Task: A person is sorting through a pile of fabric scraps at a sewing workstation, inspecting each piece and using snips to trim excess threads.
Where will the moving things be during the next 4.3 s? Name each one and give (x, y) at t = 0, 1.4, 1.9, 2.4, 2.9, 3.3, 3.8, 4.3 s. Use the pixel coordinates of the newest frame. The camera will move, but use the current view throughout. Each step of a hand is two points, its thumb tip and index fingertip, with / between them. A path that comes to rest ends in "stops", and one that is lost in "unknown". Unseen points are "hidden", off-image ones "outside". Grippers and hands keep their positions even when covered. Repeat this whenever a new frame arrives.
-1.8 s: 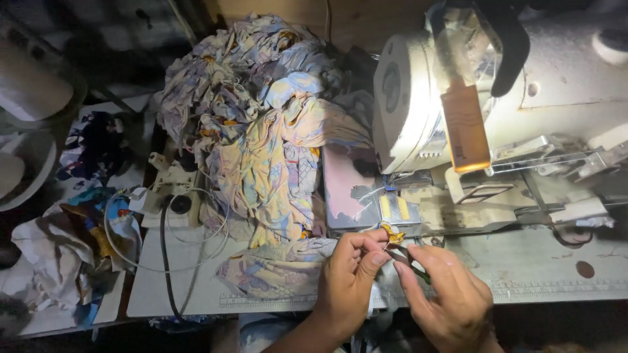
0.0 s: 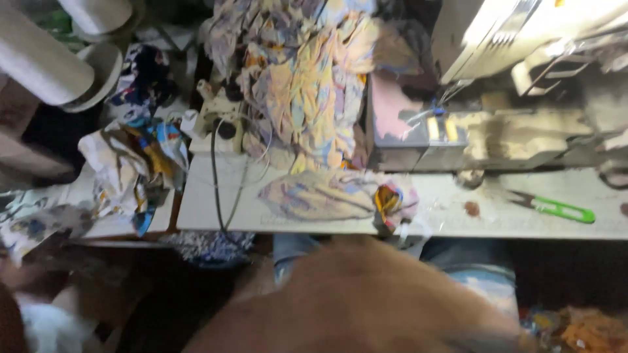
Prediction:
green thread snips: (554, 208) (548, 217) (410, 196) (385, 201) (517, 192) (562, 188) stops
yellow printed garment, pale inside out: (339, 198) (374, 200) (341, 196) (354, 196) (356, 199) (377, 189) (398, 225) (355, 214)
left hand: (395, 294)/(426, 267) (305, 182)/(325, 173) (359, 202)/(358, 197) (367, 219)/(361, 218) (377, 213)/(386, 205) (374, 160)/(372, 156) (387, 190)/(382, 170) (249, 145)/(256, 162)
right hand: (549, 265)/(545, 270) (529, 218)/(531, 201) (395, 208)/(398, 190) (380, 221)/(382, 205) (498, 212)/(500, 196) (415, 201)/(416, 153) (408, 202)/(404, 115) (445, 249)/(431, 213)

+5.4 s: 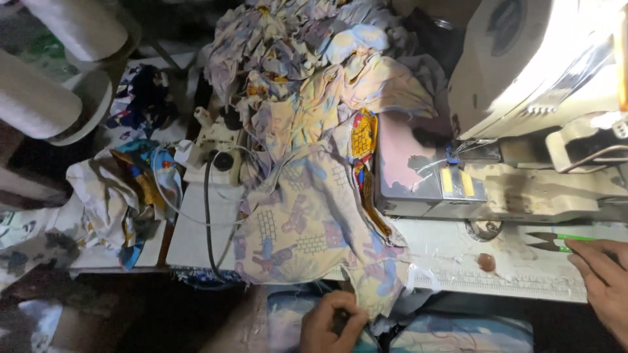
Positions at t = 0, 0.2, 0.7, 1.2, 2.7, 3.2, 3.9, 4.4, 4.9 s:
green thread snips: (567, 243) (547, 242) (442, 307) (565, 250) (553, 240) stops
yellow printed garment, pale inside out: (314, 221) (317, 218) (329, 218) (330, 219) (340, 192) (333, 195) (326, 192) (329, 193) (339, 155)
left hand: (366, 311)/(358, 311) (391, 307)/(393, 293) (415, 313)/(420, 282) (425, 326)/(426, 272) (384, 271)/(385, 274) (369, 286)/(366, 282) (366, 297)/(377, 270) (372, 304)/(381, 284) (414, 183)/(405, 199)
right hand: (573, 256)/(570, 239) (553, 259)/(557, 237) (440, 317)/(446, 303) (485, 276)/(492, 254) (447, 279)/(429, 294) (412, 301)/(414, 314) (411, 323)/(408, 294) (418, 311)/(412, 285) (440, 239)/(427, 256)

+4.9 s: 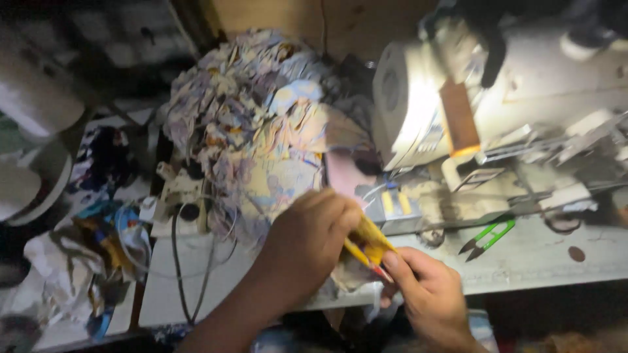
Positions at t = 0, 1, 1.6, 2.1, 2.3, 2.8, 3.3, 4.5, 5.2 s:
yellow printed garment, pale inside out: (289, 196) (294, 192) (293, 193) (293, 190) (293, 188) (308, 203) (307, 210) (294, 193) (317, 216)
left hand: (352, 213)/(348, 227) (380, 165)/(376, 151) (372, 169)/(371, 151) (368, 150)/(372, 133) (369, 144)/(371, 123) (376, 177)/(377, 166) (360, 163)/(363, 161) (382, 231)/(372, 215) (362, 173)/(340, 184)
right hand: (387, 256)/(380, 272) (400, 230)/(389, 248) (393, 224)/(398, 209) (390, 227)/(394, 209) (391, 228)/(394, 206) (402, 223)/(390, 206) (397, 208)/(391, 206) (388, 263)/(381, 264) (384, 233)/(377, 231)

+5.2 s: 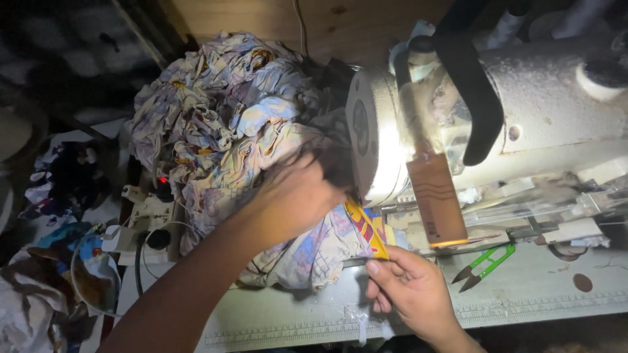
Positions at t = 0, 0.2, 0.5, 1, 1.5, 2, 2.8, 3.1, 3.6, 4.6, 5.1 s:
yellow printed garment, pale inside out: (294, 250) (281, 229) (281, 252) (258, 224) (260, 224) (266, 217) (269, 216) (268, 218) (270, 223) (270, 227) (274, 235)
left hand: (344, 202)/(321, 212) (345, 225)/(342, 230) (346, 215)/(355, 208) (354, 230)/(353, 234) (383, 283)/(364, 265) (363, 251)/(348, 243) (368, 265)/(360, 259) (363, 249)/(359, 244) (374, 267)/(360, 276) (383, 262)/(366, 245) (322, 186)/(324, 176)
right hand: (369, 269)/(362, 264) (369, 266)/(362, 245) (376, 260)/(369, 258) (372, 264)/(365, 260) (369, 290)/(366, 292) (373, 297)/(372, 300) (373, 290)/(368, 277) (371, 295)/(369, 288) (375, 283)/(369, 270) (382, 265)/(380, 239) (515, 313)/(506, 249)

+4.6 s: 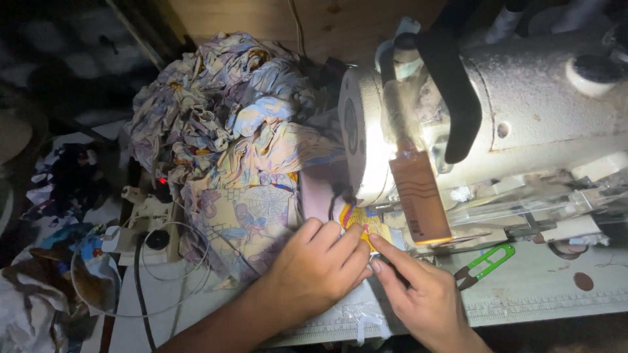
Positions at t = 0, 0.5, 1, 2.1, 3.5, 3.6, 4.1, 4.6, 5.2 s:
green thread snips: (485, 265) (485, 265) (485, 265) (362, 232) (375, 300) (373, 298) (388, 320) (389, 300) (480, 283)
yellow printed garment, pale inside out: (265, 227) (270, 236) (272, 221) (244, 225) (250, 243) (250, 244) (251, 243) (250, 243) (284, 260)
left hand: (378, 262)/(361, 245) (317, 186)/(319, 176) (349, 201)/(342, 207) (306, 240)/(299, 249) (333, 286)/(333, 283) (335, 291)/(336, 285) (348, 287)/(350, 280) (346, 271)/(351, 269) outside
right hand: (378, 265)/(376, 239) (510, 313)/(501, 249) (623, 315)/outside (359, 239)/(364, 218) (361, 300)/(371, 279) (359, 300)/(368, 277) (356, 307)/(366, 292) (377, 297)/(392, 280) (409, 321)/(404, 295)

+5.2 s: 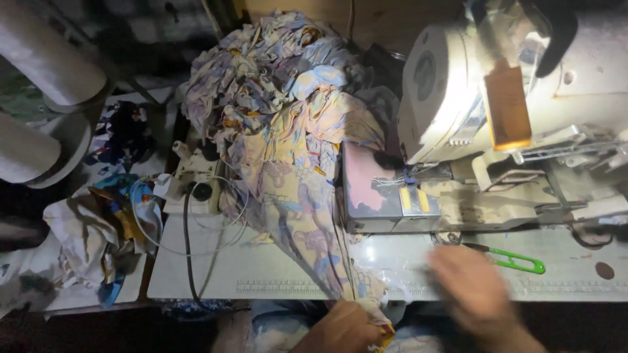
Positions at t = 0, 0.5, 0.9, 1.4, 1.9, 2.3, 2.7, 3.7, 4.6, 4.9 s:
yellow printed garment, pale inside out: (309, 230) outside (337, 266) (310, 256) (352, 273) (351, 270) (351, 270) (352, 264) (351, 294) (350, 288)
left hand: (379, 347)/(371, 344) (233, 342)/(248, 331) (365, 250)/(364, 252) (385, 284)/(384, 288) (334, 233)/(324, 248) (369, 266)/(377, 244) (361, 271)/(373, 253) (343, 285)/(359, 267) (319, 312)/(342, 298) (317, 300)/(336, 292)
right hand: (433, 285)/(431, 260) outside (404, 278)/(407, 269) (379, 300)/(385, 277) (411, 264)/(407, 258) (401, 290)/(399, 261) (416, 276)/(409, 282) (394, 299)/(398, 278) (392, 325)/(389, 306) (405, 317)/(402, 298)

